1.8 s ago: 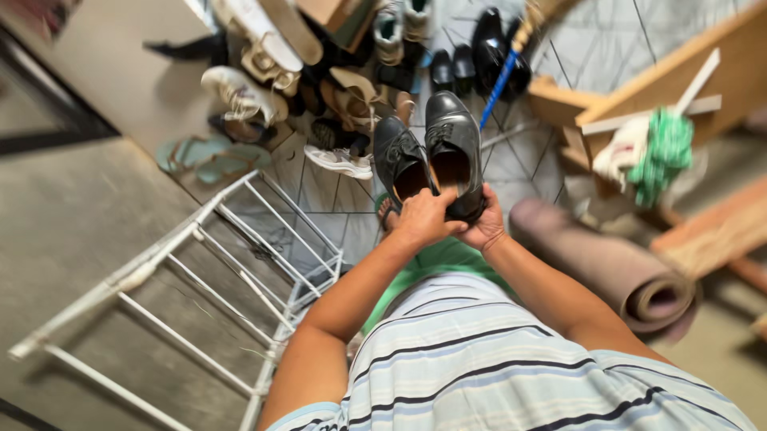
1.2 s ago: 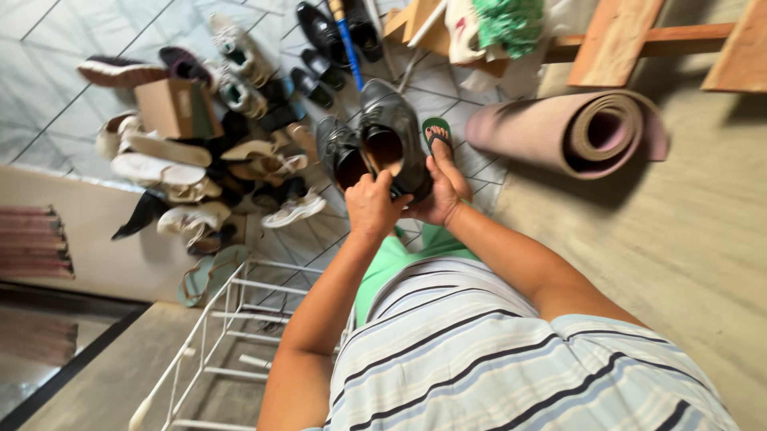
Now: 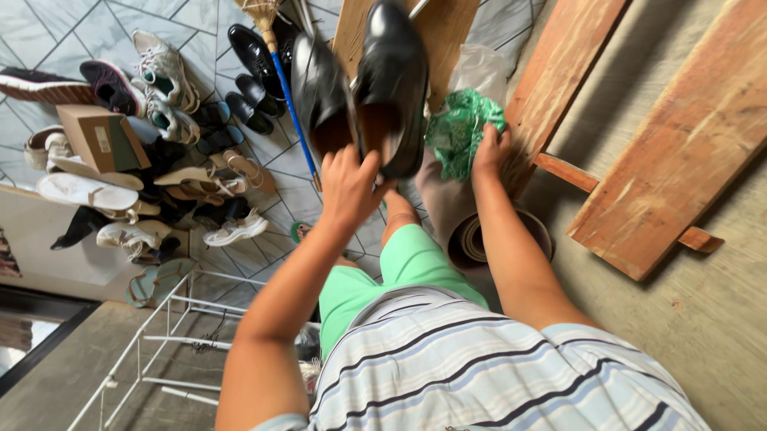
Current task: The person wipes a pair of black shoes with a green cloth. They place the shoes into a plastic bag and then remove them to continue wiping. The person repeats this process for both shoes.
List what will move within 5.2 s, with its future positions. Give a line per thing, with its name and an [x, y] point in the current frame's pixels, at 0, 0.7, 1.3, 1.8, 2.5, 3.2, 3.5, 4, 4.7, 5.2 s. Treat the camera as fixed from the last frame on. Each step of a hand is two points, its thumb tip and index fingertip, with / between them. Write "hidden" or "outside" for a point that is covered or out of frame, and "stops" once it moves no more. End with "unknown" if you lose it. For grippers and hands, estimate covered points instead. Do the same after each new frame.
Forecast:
black lace-up leather shoe: [321, 102] outside [390, 97] stops
black lace-up leather shoe: [391, 90] [426, 15] [459, 89] stops
green patterned cloth: [463, 132] [447, 120] [452, 98] [447, 107] [372, 301] [290, 395] [295, 399] [270, 405] [296, 380] [283, 416]
translucent plastic bag with blue ZEKE logo: [479, 72] [479, 72] [479, 72] [479, 72] [396, 132] [323, 205] [303, 200] [309, 184] [322, 184] [330, 190]
left hand: [393, 183]/[374, 164] [405, 89]/[402, 69] [401, 94]/[400, 40] [434, 93]/[447, 62] [331, 183]/[331, 167] [243, 321]/[222, 322] [274, 297]/[277, 287] [289, 311]/[268, 311] [247, 322]/[246, 317] [255, 317]/[248, 315]
right hand: [490, 124]/[488, 121] [450, 115]/[457, 99] [456, 101]/[456, 94] [438, 99]/[446, 80] [404, 277]/[385, 263] [286, 294]/[281, 284] [292, 311]/[293, 305] [273, 294]/[277, 291] [299, 286]/[284, 276] [284, 304]/[281, 301]

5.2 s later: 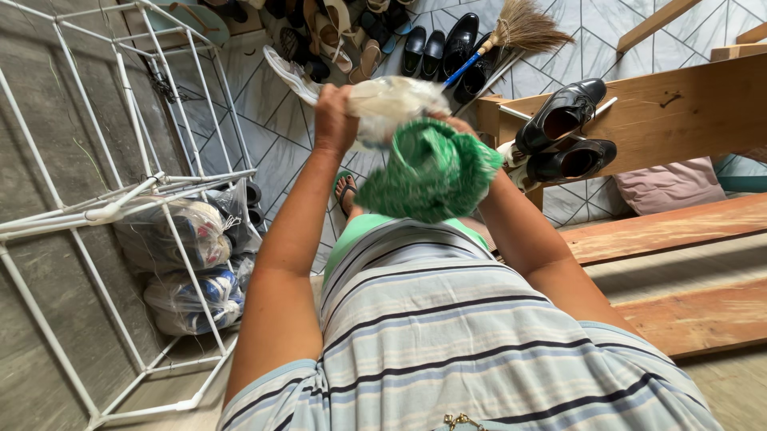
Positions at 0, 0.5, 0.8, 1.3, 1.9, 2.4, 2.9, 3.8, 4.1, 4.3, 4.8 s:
green patterned cloth: [431, 170] [456, 143] [441, 172] [421, 183] [429, 88] [440, 167] [444, 132] [443, 85] [434, 94] [455, 112] [448, 114]
translucent plastic bag with blue ZEKE logo: [393, 108] [409, 116] [383, 119] [381, 98] [389, 104] [389, 110] [389, 112] [391, 109] [392, 118] [366, 106] [395, 113]
left hand: [358, 96]/[354, 87] [396, 147]/[411, 129] [386, 115]/[396, 91] [371, 94]/[385, 72] [403, 100]/[427, 90] [400, 103]/[403, 91] [376, 88]/[395, 90] [414, 120]/[421, 105] [413, 135]/[416, 97] [399, 128]/[393, 87] [412, 147]/[424, 111]
right hand: [432, 115]/[420, 112] [450, 89]/[440, 84] [413, 142]/[406, 132] [401, 149]/[395, 140] [433, 85]/[438, 64] [432, 118]/[423, 123] [442, 103]/[442, 118] [427, 105]/[432, 112] [426, 111]/[430, 118] [473, 92]/[474, 88] [456, 82]/[455, 76]

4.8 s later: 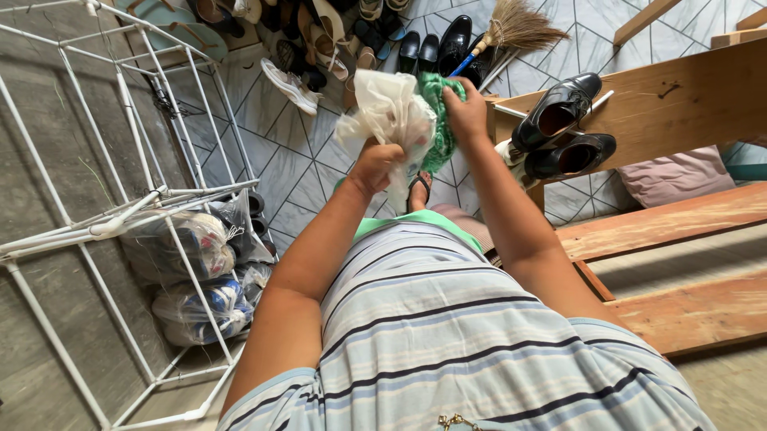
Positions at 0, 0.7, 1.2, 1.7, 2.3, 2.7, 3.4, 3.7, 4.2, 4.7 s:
green patterned cloth: [439, 117] [422, 122] [460, 118] [400, 116] [375, 101] [437, 120] [432, 141] [430, 145] [442, 142] [427, 154]
translucent plastic bag with blue ZEKE logo: [387, 120] [366, 108] [354, 126] [365, 118] [354, 103] [360, 148] [371, 110] [379, 111] [384, 105] [373, 102]
left hand: [403, 153]/[413, 116] [353, 116]/[375, 102] [359, 142]/[365, 106] [373, 117]/[399, 111] [366, 130]/[384, 120] [348, 134]/[363, 112] [335, 100]/[353, 85] [324, 100]/[375, 83] [384, 131]/[393, 92] [379, 125]/[386, 83]
right hand: [445, 86]/[444, 80] [399, 160]/[398, 136] [463, 109]/[466, 93] [405, 135]/[405, 110] [378, 147]/[368, 108] [438, 104]/[428, 86] [429, 99]/[426, 98] [426, 93]/[420, 93] [432, 92]/[429, 91] [414, 104]/[412, 97]

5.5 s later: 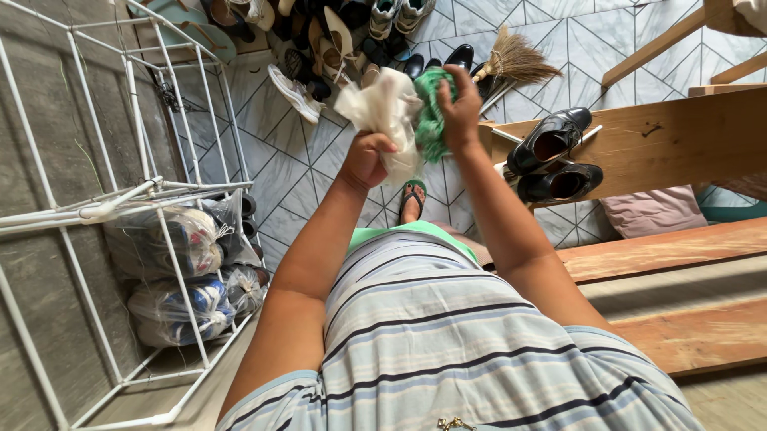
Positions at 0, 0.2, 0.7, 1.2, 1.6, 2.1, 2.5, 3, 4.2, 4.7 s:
green patterned cloth: [433, 111] [458, 136] [400, 183] [448, 142] [472, 135] [487, 145] [424, 141] [434, 161] [462, 168] [489, 166]
translucent plastic bag with blue ZEKE logo: [383, 114] [352, 113] [347, 111] [401, 117] [384, 103] [384, 83] [414, 72] [411, 72] [419, 102] [399, 83]
left hand: [391, 147]/[405, 98] [368, 111]/[367, 81] [361, 77]/[340, 83] [383, 144]/[399, 122] [306, 102]/[321, 85] [285, 89]/[311, 78] [339, 109]/[345, 112] [396, 120]/[378, 99] [365, 117]/[342, 126] [310, 108]/[309, 104]
right hand: [440, 83]/[440, 71] [463, 114]/[457, 110] [391, 141]/[397, 127] [447, 94]/[451, 94] [475, 87]/[481, 91] [499, 86]/[475, 94] [450, 93]/[433, 99] [437, 110]/[425, 114] [477, 108]/[447, 126] [501, 120]/[477, 107]

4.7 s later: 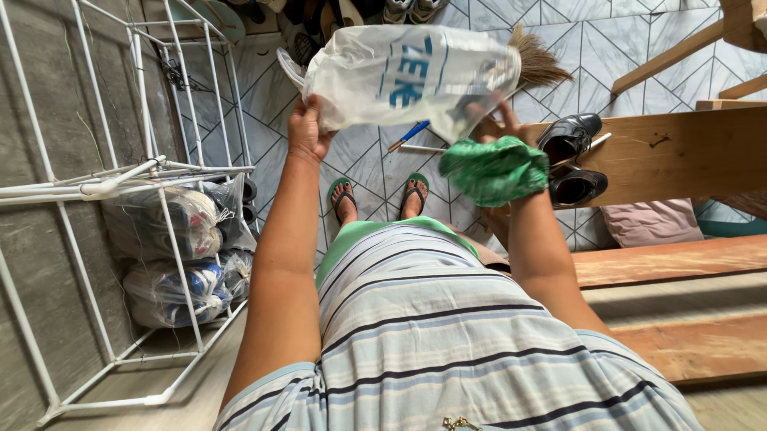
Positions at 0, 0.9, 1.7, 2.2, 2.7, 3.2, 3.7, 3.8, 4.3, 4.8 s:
green patterned cloth: [494, 170] [494, 178] [358, 160] [364, 196] [376, 195] [365, 227] [330, 173] [320, 153] [216, 162] [226, 158]
translucent plastic bag with blue ZEKE logo: [410, 78] [374, 85] [300, 185] [310, 240] [322, 252] [335, 273] [278, 236] [268, 229] [184, 240] [147, 258]
left hand: [316, 96]/[316, 91] [312, 140]/[307, 117] [260, 176]/[253, 166] [312, 217]/[291, 195] [344, 197]/[322, 191] [326, 255]/[313, 265] [276, 256]/[257, 262] [243, 256]/[230, 261] [129, 261]/[118, 273] [166, 270]/[167, 284]
right hand: [511, 124]/[487, 109] [488, 139]/[490, 129] [329, 133]/[323, 124] [320, 185]/[312, 179] [337, 192]/[329, 185] [329, 212]/[327, 210] [285, 158]/[291, 157] [264, 130]/[279, 130] [161, 166]/[172, 156] [185, 165]/[185, 145]

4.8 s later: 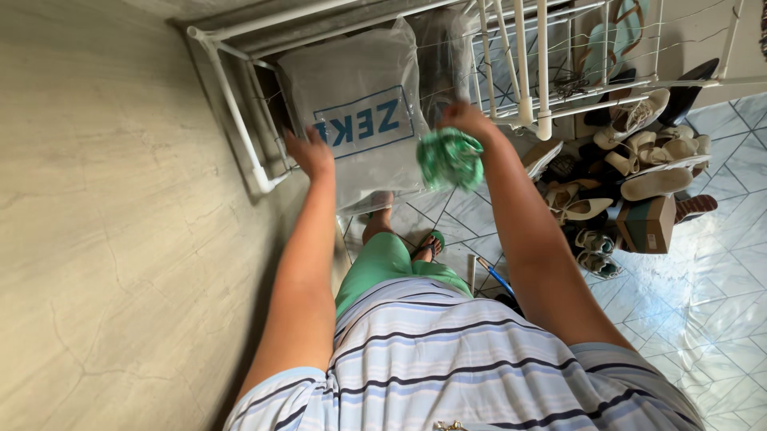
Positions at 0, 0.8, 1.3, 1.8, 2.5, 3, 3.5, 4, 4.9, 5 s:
black lace-up leather shoe: [549, 423] [549, 423] [549, 423] [549, 423] [549, 423] [558, 424] [599, 421] [578, 382] [611, 402] [616, 402]
green patterned cloth: [449, 160] [425, 153] [471, 196] [544, 319] outside outside outside [600, 414] [602, 391] [626, 400]
left hand: [309, 125]/[288, 126] [317, 118]/[281, 102] [463, 198]/[456, 162] [516, 352]/[535, 331] outside [552, 429]/[562, 427] outside [622, 411]/[607, 398] outside outside
right hand: [437, 129]/[444, 119] [434, 108]/[444, 111] [518, 172]/[480, 162] [544, 321]/[531, 305] outside outside outside [590, 426]/[600, 415] [608, 397]/[593, 375] [628, 405]/[612, 380]

